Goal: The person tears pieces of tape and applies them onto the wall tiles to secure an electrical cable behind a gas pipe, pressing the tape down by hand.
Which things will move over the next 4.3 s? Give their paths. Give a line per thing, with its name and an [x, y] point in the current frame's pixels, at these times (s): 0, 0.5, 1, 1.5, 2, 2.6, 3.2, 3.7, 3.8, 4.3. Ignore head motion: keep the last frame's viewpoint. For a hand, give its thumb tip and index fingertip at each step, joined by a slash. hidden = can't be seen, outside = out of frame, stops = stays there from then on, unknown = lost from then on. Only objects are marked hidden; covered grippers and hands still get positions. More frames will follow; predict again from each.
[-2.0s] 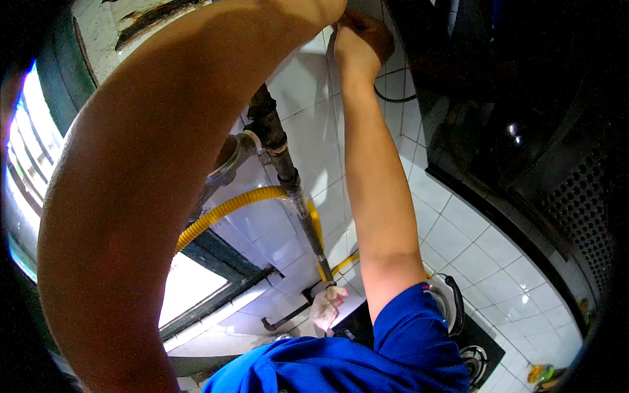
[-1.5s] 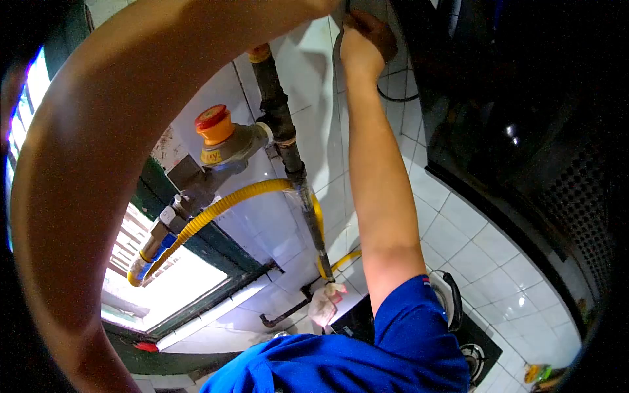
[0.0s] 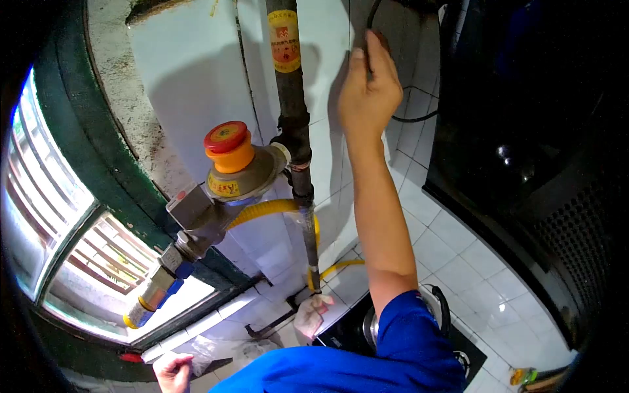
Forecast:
black electrical cable: [371, 20] [370, 26] [371, 23] [372, 19] [372, 17] [371, 15] [380, 116] stops
left hand: [186, 365]/[190, 356] [201, 358]/[206, 353] [206, 353]/[211, 348] [208, 356]/[214, 351] [208, 357]/[213, 351] [212, 360]/[217, 353] [214, 363]/[219, 359] [214, 363]/[218, 358] [214, 362]/[217, 356] [206, 356]/[206, 347]
right hand: [353, 52]/[367, 32] [361, 40]/[379, 33] unknown

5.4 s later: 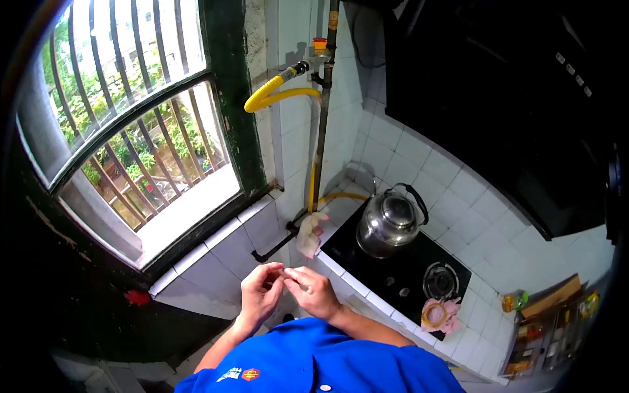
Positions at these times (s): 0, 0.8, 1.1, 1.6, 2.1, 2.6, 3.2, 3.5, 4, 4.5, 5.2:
crumpled scrap of clear tape: [284, 273] [287, 312] [255, 306] [259, 302] [281, 301] [293, 293] [287, 293] [272, 296] [259, 301] [254, 301] [260, 314]
left hand: [280, 278]/[280, 267] [283, 315]/[287, 307] [250, 307]/[253, 302] [257, 299]/[255, 296] [288, 310]/[280, 304] [297, 300]/[291, 294] [291, 303]/[287, 295] [271, 297]/[270, 293] [260, 307]/[261, 298] [256, 307]/[250, 292] [259, 313]/[259, 313]
right hand: [287, 282]/[286, 271] [289, 312]/[283, 302] [257, 306]/[254, 296] [258, 305]/[254, 297] [287, 301]/[281, 294] [295, 294]/[299, 273] [285, 296]/[281, 284] [275, 295]/[273, 292] [263, 299]/[263, 298] [255, 299]/[258, 297] [276, 307]/[275, 313]

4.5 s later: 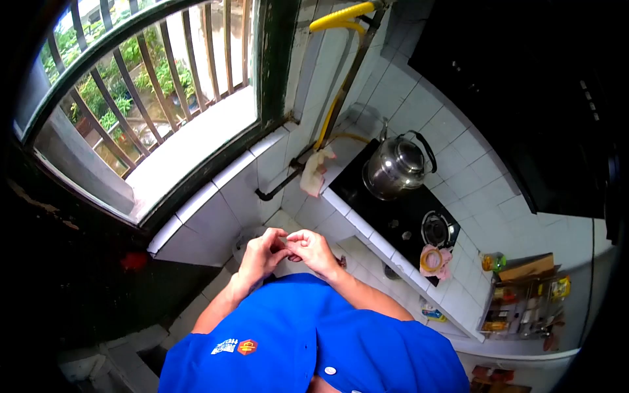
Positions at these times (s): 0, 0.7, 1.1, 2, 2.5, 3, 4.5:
yellow tape roll: [430, 259] [430, 259] [430, 259] [430, 259] [430, 259] [430, 259] [326, 216]
crumpled scrap of clear tape: [285, 245] [281, 259] [250, 249] hidden hidden hidden hidden
left hand: [288, 251]/[281, 235] [279, 258]/[279, 258] [249, 253]/[249, 247] [257, 247]/[255, 244] [253, 247]/[252, 247] [262, 276]/[264, 277] [329, 205]/[329, 198]
right hand: [288, 242]/[287, 240] [302, 250]/[298, 256] [327, 265]/[326, 268] [335, 279]/[333, 282] [338, 290]/[334, 286] [423, 276]/[428, 264] [343, 219]/[341, 209]

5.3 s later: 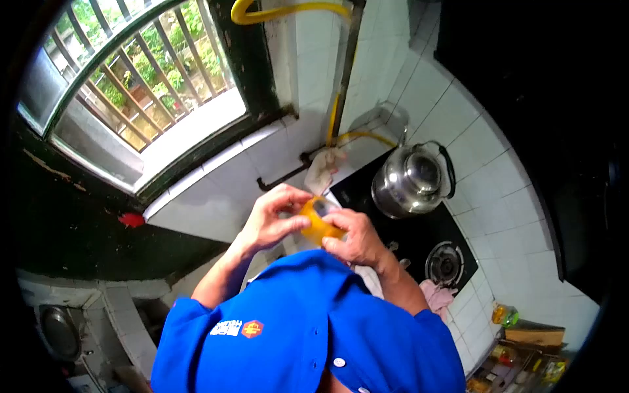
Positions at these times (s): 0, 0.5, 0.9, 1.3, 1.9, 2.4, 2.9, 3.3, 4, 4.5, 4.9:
yellow tape roll: [319, 220] [276, 219] [261, 194] [271, 179] [282, 175] [280, 175] [275, 179] [281, 180] [271, 181] [269, 184] [265, 187]
left hand: [305, 224]/[307, 199] [259, 229]/[258, 198] [258, 196]/[249, 174] [273, 180]/[262, 159] [287, 167]/[274, 150] [283, 165]/[271, 148] [279, 164]/[265, 148] [277, 163]/[264, 148] [271, 176]/[258, 161] [270, 180]/[255, 164] [265, 184]/[252, 168]
right hand: [324, 244]/[321, 226] [289, 197]/[282, 185] [408, 13]/[407, 15] outside outside outside outside outside stops

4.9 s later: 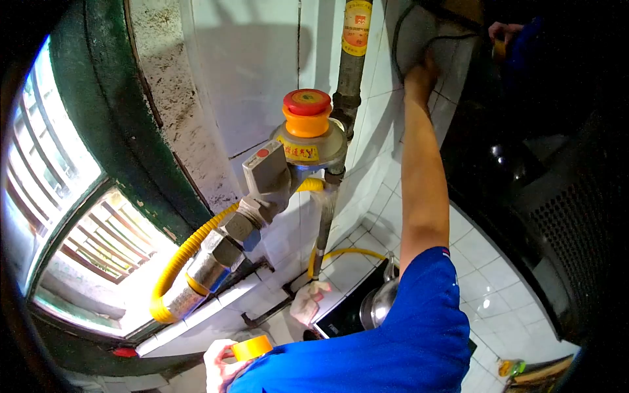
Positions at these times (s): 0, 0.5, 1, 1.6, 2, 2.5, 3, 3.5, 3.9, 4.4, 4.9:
yellow tape roll: [252, 348] [250, 354] [247, 358] [225, 370] outside outside outside outside outside outside outside
black electrical cable: [403, 76] [399, 74] [399, 75] [398, 116] stops
left hand: [252, 362]/[235, 346] [251, 367]/[235, 353] [247, 370]/[231, 356] [225, 380]/[210, 365] outside/[208, 386] outside outside outside outside outside outside
right hand: [413, 65]/[422, 50] [414, 56]/[423, 52] [414, 61]/[430, 62] [344, 214]/[347, 198] outside/[229, 387] outside outside outside outside outside outside

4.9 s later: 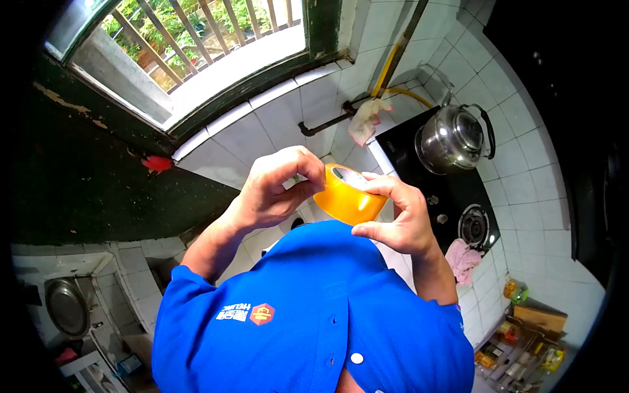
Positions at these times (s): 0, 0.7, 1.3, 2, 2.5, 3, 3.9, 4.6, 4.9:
yellow tape roll: [350, 195] [352, 195] [349, 197] [390, 182] [415, 276] [477, 283] [425, 310] [486, 246] [471, 268]
strip of clear tape: hidden hidden [314, 190] [317, 208] [188, 380] hidden hidden [168, 369] [397, 318]
left hand: [322, 188]/[314, 184] [317, 192]/[307, 148] [310, 186]/[297, 141] [272, 226]/[233, 159] unknown
right hand: [353, 234]/[361, 189] [353, 234]/[354, 188] [353, 220]/[355, 195] [369, 213]/[371, 172] [361, 380]/[340, 380] outside outside [482, 249]/[491, 254] [465, 272]/[477, 266]

